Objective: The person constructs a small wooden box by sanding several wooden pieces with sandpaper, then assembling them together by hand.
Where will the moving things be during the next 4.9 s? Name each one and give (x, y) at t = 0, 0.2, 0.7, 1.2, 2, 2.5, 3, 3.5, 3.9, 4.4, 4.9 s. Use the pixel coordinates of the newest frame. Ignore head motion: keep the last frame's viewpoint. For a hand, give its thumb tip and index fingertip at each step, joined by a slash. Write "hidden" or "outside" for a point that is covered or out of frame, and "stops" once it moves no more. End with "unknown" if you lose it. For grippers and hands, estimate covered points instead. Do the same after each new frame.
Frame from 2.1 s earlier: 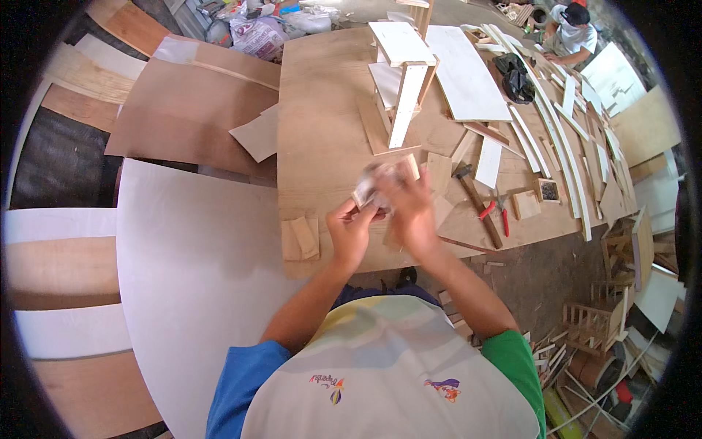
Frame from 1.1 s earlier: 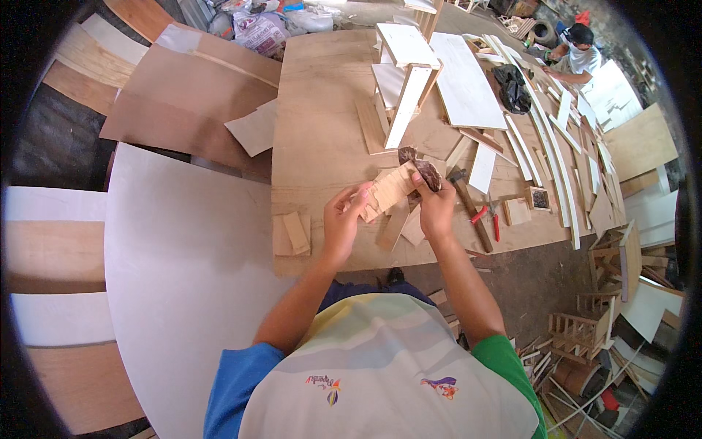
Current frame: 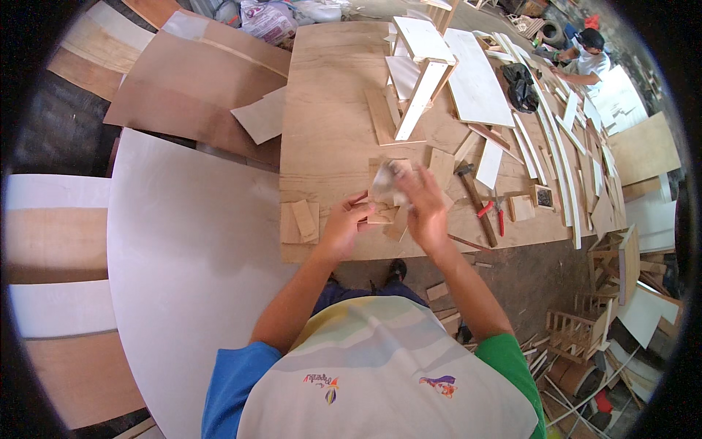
worn sandpaper sheet: (387, 182) (386, 195) (389, 188) (388, 181) (372, 178) (343, 189) (344, 199) (355, 169) (349, 184) (343, 179) (341, 192)
small rectangular plywood piece: (381, 192) (379, 183) (378, 183) (373, 187) (349, 182) (348, 177) (350, 183) (348, 188) (350, 181) (346, 189) (350, 177)
left hand: (373, 207)/(375, 196) (369, 204)/(371, 188) (372, 201)/(371, 185) (374, 203)/(371, 195) (351, 207)/(341, 188) (345, 212)/(328, 192) (347, 214)/(330, 194) (350, 206)/(329, 187) stops
right hand: (409, 202)/(401, 177) (407, 219)/(392, 198) (417, 211)/(400, 192) (393, 198)/(393, 183) (375, 192)/(379, 178) (350, 208)/(341, 192) (350, 215)/(346, 202) (361, 191)/(357, 178) (361, 196)/(357, 181) (356, 191)/(351, 181) (353, 204)/(347, 197)

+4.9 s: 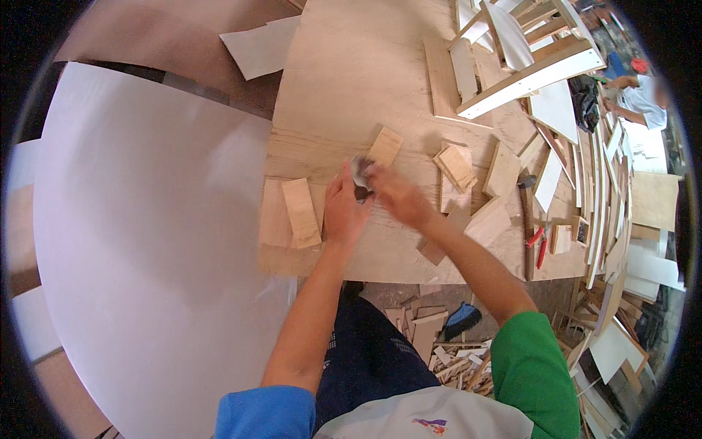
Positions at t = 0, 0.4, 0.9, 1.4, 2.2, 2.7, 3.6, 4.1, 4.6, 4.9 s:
worn sandpaper sheet: (363, 171) (384, 173) (388, 178) (385, 146) (401, 119) (387, 131) (392, 111) (403, 101) (409, 124) (386, 99)
small rectangular plywood piece: (381, 153) (392, 154) (398, 151) (363, 134) (391, 120) (389, 115) (383, 118) (388, 116) (370, 111) (364, 106)
left hand: (371, 198)/(346, 162) (371, 197)/(355, 160) (372, 194)/(364, 164) (372, 188)/(363, 162) (379, 148)/(373, 132) (376, 150)/(373, 139) (375, 149)/(376, 136) (382, 147)/(383, 133) (377, 149)/(375, 133) (379, 146)/(377, 135)
right hand: (378, 194)/(370, 180) (400, 191)/(395, 173) (397, 205)/(393, 189) (396, 166)/(392, 150) (406, 146)/(403, 130) (392, 167)/(385, 147) (398, 144)/(388, 121) (407, 138)/(393, 113) (411, 157)/(412, 136) (386, 121)/(379, 110)

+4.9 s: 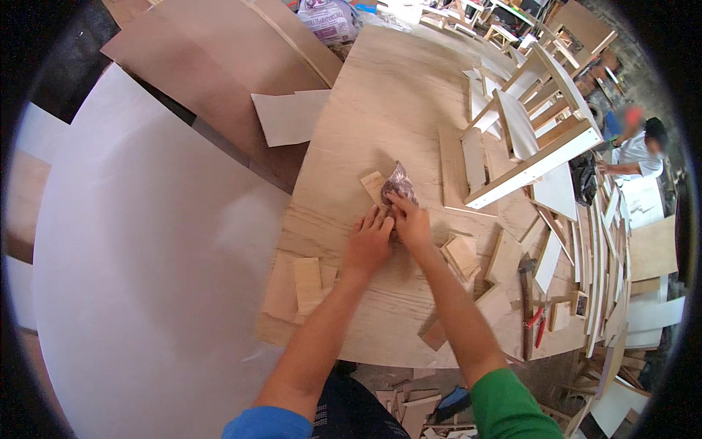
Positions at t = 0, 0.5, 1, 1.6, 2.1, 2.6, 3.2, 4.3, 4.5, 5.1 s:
worn sandpaper sheet: (398, 187) (374, 165) (401, 203) (398, 223) (391, 223) (393, 224) (407, 200) (422, 186) (385, 215) (419, 184)
small rectangular plywood piece: (377, 192) (380, 199) (382, 206) (406, 216) (403, 212) (402, 203) (395, 223) (398, 213) (397, 209) (404, 222)
left hand: (387, 232)/(386, 221) (393, 240)/(391, 222) (399, 241)/(388, 227) (375, 244)/(377, 231) (381, 251)/(380, 243) (381, 248)/(381, 233) (380, 243)/(380, 233) (378, 244)/(370, 243) (375, 239)/(369, 230) (375, 240)/(373, 232)
right hand: (396, 208)/(390, 197) (367, 190)/(366, 180) (401, 229)/(404, 225) (394, 256)/(386, 235) (401, 249)/(393, 229) (403, 254)/(393, 233) (419, 224)/(407, 206) (426, 207)/(428, 198) (399, 242)/(391, 221) (424, 209)/(423, 199)

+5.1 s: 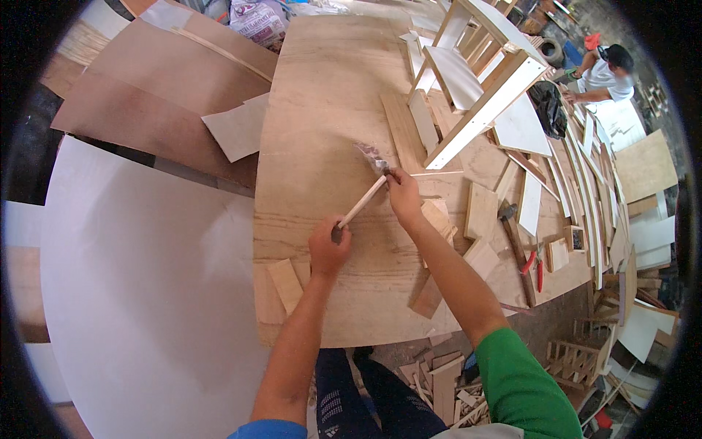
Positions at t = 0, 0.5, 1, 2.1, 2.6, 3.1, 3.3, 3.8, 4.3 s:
worn sandpaper sheet: (374, 159) (353, 188) (346, 216) (393, 228) (382, 254) (399, 288) (363, 278) (426, 282) (425, 219)
small rectangular plywood piece: (362, 202) (356, 225) (352, 219) (382, 258) (382, 273) (274, 278) (274, 291) stops
small rectangular plywood piece: (438, 218) (438, 218) (438, 218) (438, 218) (438, 218) (438, 218) (438, 218) (438, 218) (423, 218)
left hand: (342, 226)/(338, 219) (353, 234)/(348, 223) (353, 233)/(346, 226) (390, 271)/(383, 234) (396, 272)/(388, 262) (282, 282)/(274, 273) (260, 276)/(249, 267) (395, 269)/(391, 254) (409, 224)/(393, 218)
right hand: (385, 182)/(382, 173) (376, 218)/(372, 208) (385, 229)/(365, 215) (412, 238)/(413, 228) (424, 265)/(410, 239) (415, 287)/(411, 283) (378, 279)/(377, 276) (438, 272)/(443, 270) (440, 232)/(440, 216)

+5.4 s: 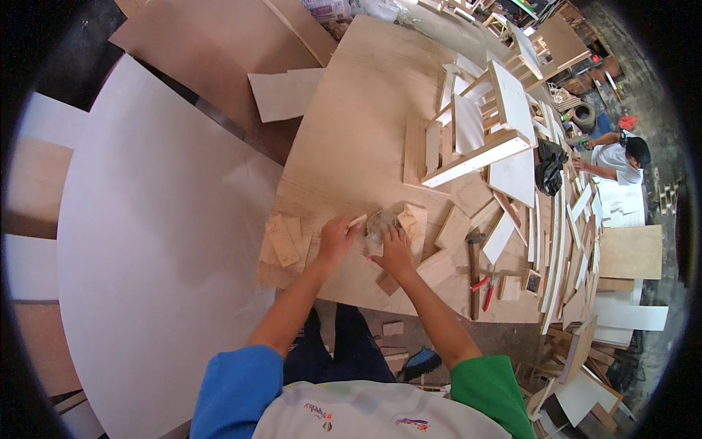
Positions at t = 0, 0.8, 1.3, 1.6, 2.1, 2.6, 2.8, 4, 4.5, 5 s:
worn sandpaper sheet: (381, 229) (384, 228) (400, 218) (381, 232) (388, 230) (384, 232) (387, 236) (382, 225) (364, 255) (397, 232)
small rectangular plywood piece: (355, 222) (365, 233) (374, 238) (368, 238) (372, 238) (372, 242) (373, 240) (368, 237) stops
left hand: (357, 226)/(357, 219) (367, 234)/(364, 226) (369, 242)/(371, 229) (367, 242)/(371, 228) (366, 242)/(371, 227) (366, 244)/(372, 228) (370, 244)/(376, 230) (368, 240)/(372, 227) stops
right hand: (379, 248)/(386, 224) (387, 241)/(383, 222) (401, 238)/(393, 223) (385, 247)/(376, 235) (398, 243)/(388, 230) (386, 241)/(377, 231) (386, 250)/(377, 242) (382, 239)/(376, 229) (370, 262)/(366, 251) (386, 251)/(381, 238)

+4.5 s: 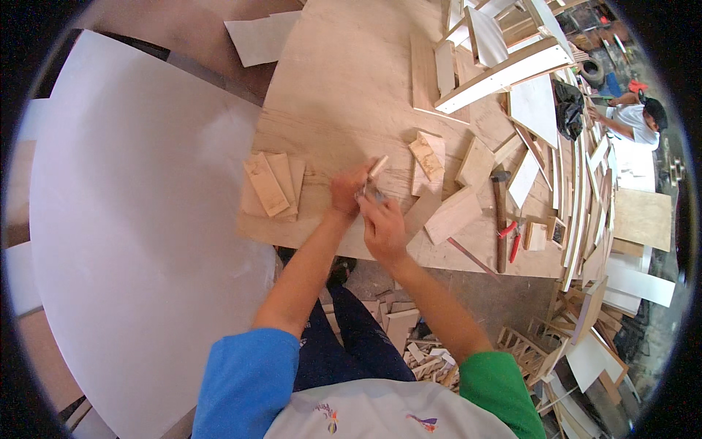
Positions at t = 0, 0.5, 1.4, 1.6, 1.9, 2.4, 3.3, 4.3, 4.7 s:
worn sandpaper sheet: (371, 195) (412, 164) (382, 163) (417, 150) (390, 174) (398, 161) (390, 182) (382, 186) (415, 174)
small rectangular plywood piece: (376, 169) (378, 167) (366, 174) (381, 164) (370, 172) (364, 165) (390, 175) stops
left hand: (375, 174)/(377, 158) (375, 175)/(377, 159) (371, 176)/(373, 167) (379, 170)/(379, 161) (372, 172)/(369, 156) (357, 172)/(356, 164) (366, 193)/(371, 182) stops
right hand: (380, 203)/(374, 190) (398, 188)/(392, 171) (391, 190)/(374, 176) (409, 174)/(400, 155) (391, 184)/(388, 169) (388, 183)/(385, 164) (382, 203)/(377, 184) (384, 202)/(375, 183) (398, 196)/(393, 176)

